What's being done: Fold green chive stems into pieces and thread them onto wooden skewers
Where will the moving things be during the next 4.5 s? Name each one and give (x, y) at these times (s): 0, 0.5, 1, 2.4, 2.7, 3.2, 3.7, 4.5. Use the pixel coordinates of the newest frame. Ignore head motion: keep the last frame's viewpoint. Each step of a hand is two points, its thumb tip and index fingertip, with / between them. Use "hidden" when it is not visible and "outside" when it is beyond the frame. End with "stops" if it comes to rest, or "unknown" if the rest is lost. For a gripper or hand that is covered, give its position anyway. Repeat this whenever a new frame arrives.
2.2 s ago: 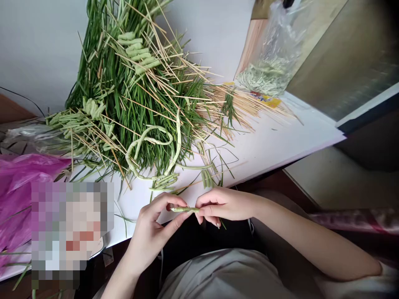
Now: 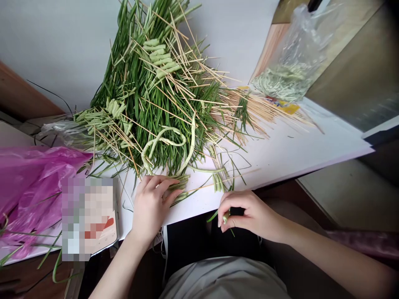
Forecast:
short pale green stem: (225, 219) (222, 231) (212, 220) (233, 203) (201, 177) hidden hidden hidden
small pale green stem piece: hidden hidden hidden (190, 221) (181, 183) hidden hidden hidden
left hand: (179, 187)/(178, 182) (220, 245)/(213, 229) (209, 223)/(212, 223) (189, 220)/(185, 235) (182, 187)/(177, 187) (177, 184)/(174, 180) (164, 180)/(167, 176) (166, 186)/(170, 181)
right hand: (216, 227)/(222, 228) (210, 237)/(218, 238) (208, 231)/(203, 213) (234, 200)/(237, 207) (200, 180)/(202, 180) (241, 170)/(236, 170) (253, 163)/(250, 167) unknown

